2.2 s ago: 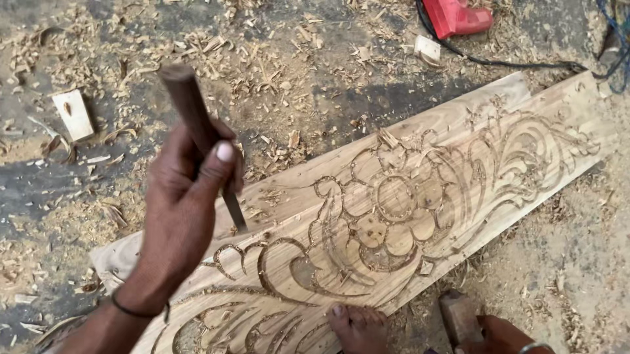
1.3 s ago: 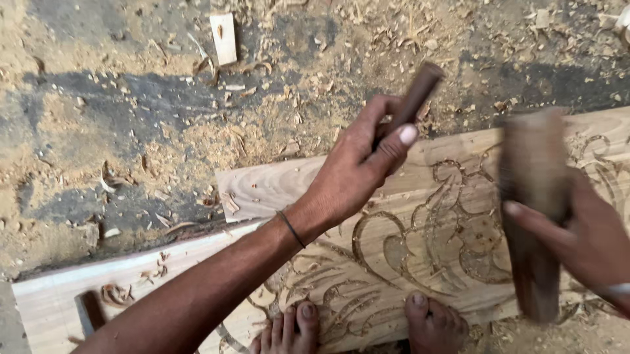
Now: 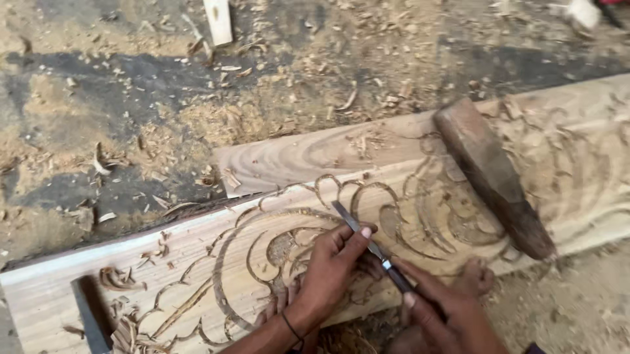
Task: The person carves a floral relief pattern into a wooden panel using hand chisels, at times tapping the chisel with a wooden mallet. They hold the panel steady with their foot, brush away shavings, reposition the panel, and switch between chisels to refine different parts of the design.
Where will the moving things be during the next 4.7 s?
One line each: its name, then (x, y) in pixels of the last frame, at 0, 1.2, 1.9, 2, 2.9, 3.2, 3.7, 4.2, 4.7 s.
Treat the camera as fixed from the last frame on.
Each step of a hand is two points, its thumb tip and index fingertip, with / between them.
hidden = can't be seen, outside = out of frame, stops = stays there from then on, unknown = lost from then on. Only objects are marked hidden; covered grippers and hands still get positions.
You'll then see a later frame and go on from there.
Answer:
flat chisel with round dark wooden handle: (386, 265) (393, 258) (374, 269) (371, 267) (391, 266) (378, 273) (364, 264) (361, 263) (358, 264)
left hand: (365, 232)/(379, 238) (365, 224)/(380, 224) (358, 222)/(368, 232) (360, 222)/(366, 233) (378, 237)/(390, 245) (370, 242)/(379, 244) (363, 239)/(368, 243) stops
right hand: (413, 306)/(403, 268) (415, 292)/(396, 255) (386, 302)/(380, 271) (382, 301)/(375, 271) (409, 300)/(397, 268) (387, 307)/(381, 273) (373, 301)/(372, 275) (366, 298)/(364, 273) (361, 297)/(355, 276)

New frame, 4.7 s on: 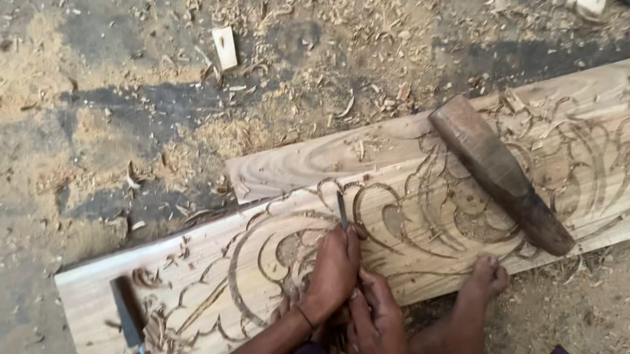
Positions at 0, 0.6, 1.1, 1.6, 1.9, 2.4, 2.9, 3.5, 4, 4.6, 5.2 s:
flat chisel with round dark wooden handle: (353, 258) (358, 252) (367, 268) (366, 268) (359, 269) (359, 269) (379, 158) (315, 79) (311, 86) (286, 90) (296, 94)
left hand: (352, 232)/(359, 239) (356, 225)/(358, 235) (362, 243)/(371, 258) (351, 239)/(366, 256) (343, 237)/(359, 253) (342, 228)/(356, 244) (368, 163)/(382, 138) (319, 92)/(334, 87) (309, 101)/(324, 100) (291, 102)/(303, 98) (300, 105)/(312, 102)
right hand: (357, 292)/(352, 271) (364, 297)/(363, 272) (383, 308)/(381, 274) (388, 304)/(379, 270) (383, 316)/(375, 279) (388, 310)/(378, 274) (400, 135)/(391, 130) (306, 35)/outside outside/(266, 18) (227, 20)/(252, 50) (235, 46)/(257, 65)

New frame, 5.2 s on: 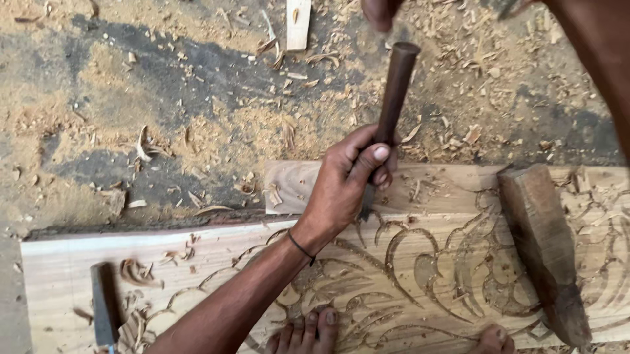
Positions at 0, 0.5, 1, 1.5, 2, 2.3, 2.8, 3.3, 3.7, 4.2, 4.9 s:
flat chisel with round dark wooden handle: (386, 130) (358, 134) (365, 137) (343, 141) (340, 140) (351, 142) (335, 149) (332, 156) (329, 166) (352, 179) (424, 232)
left hand: (388, 147)/(400, 144) (364, 147)/(377, 143) (369, 149)/(382, 145) (350, 157)/(360, 158) (349, 151)/(362, 146) (359, 154)/(370, 151) (342, 161)/(355, 156) (340, 169)/(354, 170) (335, 175)/(349, 184) (360, 192)/(369, 200) (414, 265)/(422, 263)
right hand: (336, 52)/(350, 81) (253, 25)/(321, 85) (267, 36)/(323, 88) (215, 49)/(275, 77) outside/(281, 53) (223, 24)/(298, 97) (190, 40)/(273, 101) (208, 90)/(288, 127) (174, 130)/(282, 154) (135, 40)/(276, 122) (364, 228)/(404, 259)

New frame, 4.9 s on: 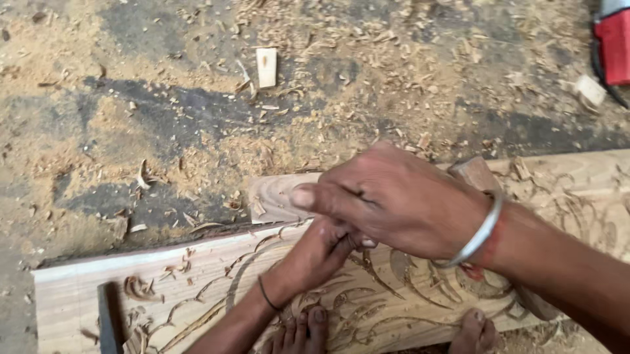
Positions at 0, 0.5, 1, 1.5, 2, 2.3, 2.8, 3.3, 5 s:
flat chisel with round dark wooden handle: (371, 202) (417, 228) (432, 153) (402, 204) outside outside outside (408, 220) hidden
left hand: (369, 231)/(378, 231) (394, 232)/(402, 210) (381, 301)/(392, 277) (288, 320)/(271, 286) outside outside outside (326, 340)/(337, 286) unknown
right hand: (308, 183)/(350, 215) (445, 246)/(441, 225) (475, 147)/(451, 168) (448, 209)/(447, 228) outside outside outside/(582, 327) (458, 177)/(446, 154) outside

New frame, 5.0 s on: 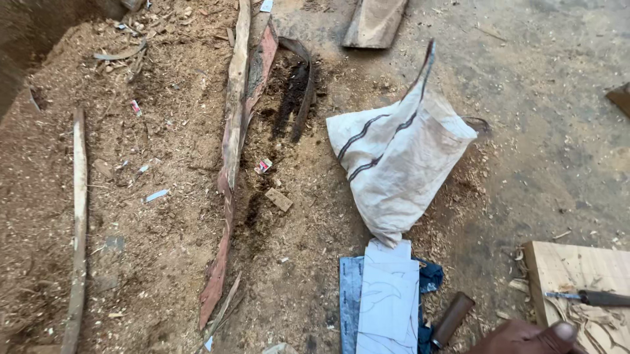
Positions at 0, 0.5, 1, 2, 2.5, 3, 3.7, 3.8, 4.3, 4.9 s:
narrow chisel with tapered faceted handle: (596, 298) hidden hidden hidden (627, 271) stops
right hand: (516, 297)/(531, 298) (330, 147)/(337, 143) (469, 198)/(471, 192) outside outside outside outside outside outside outside

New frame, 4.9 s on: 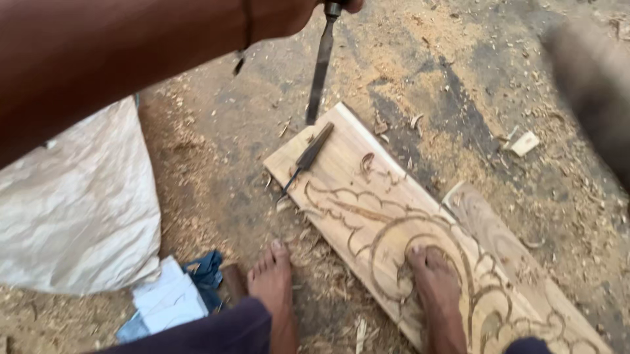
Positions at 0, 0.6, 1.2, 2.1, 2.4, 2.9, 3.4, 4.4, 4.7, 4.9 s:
flat chisel with round dark wooden handle: (328, 29) (282, 150) (269, 161) (280, 160) (276, 163) (276, 170) (278, 176) (268, 174) (273, 172) (273, 177)
wooden club mallet: (591, 88) (388, 51) (294, 80) hidden hidden hidden (213, 133) (221, 134) (224, 134) (227, 134)
left hand: outside/(351, 18) (255, 107)/(269, 127) (238, 132)/(271, 151) (256, 132)/(283, 149) (249, 138)/(277, 153) (248, 147)/(277, 160) (246, 157)/(279, 169) (238, 153)/(271, 163) (246, 150)/(277, 164) (240, 160)/(275, 171)
right hand: (416, 261)/(412, 251) (372, 72)/(376, 55) (302, 111)/(277, 71) (404, 277)/(389, 261) (405, 279)/(388, 259) (406, 280)/(390, 259) (403, 279)/(389, 261) (403, 282)/(388, 259) (404, 281)/(389, 260) (401, 277)/(392, 257)

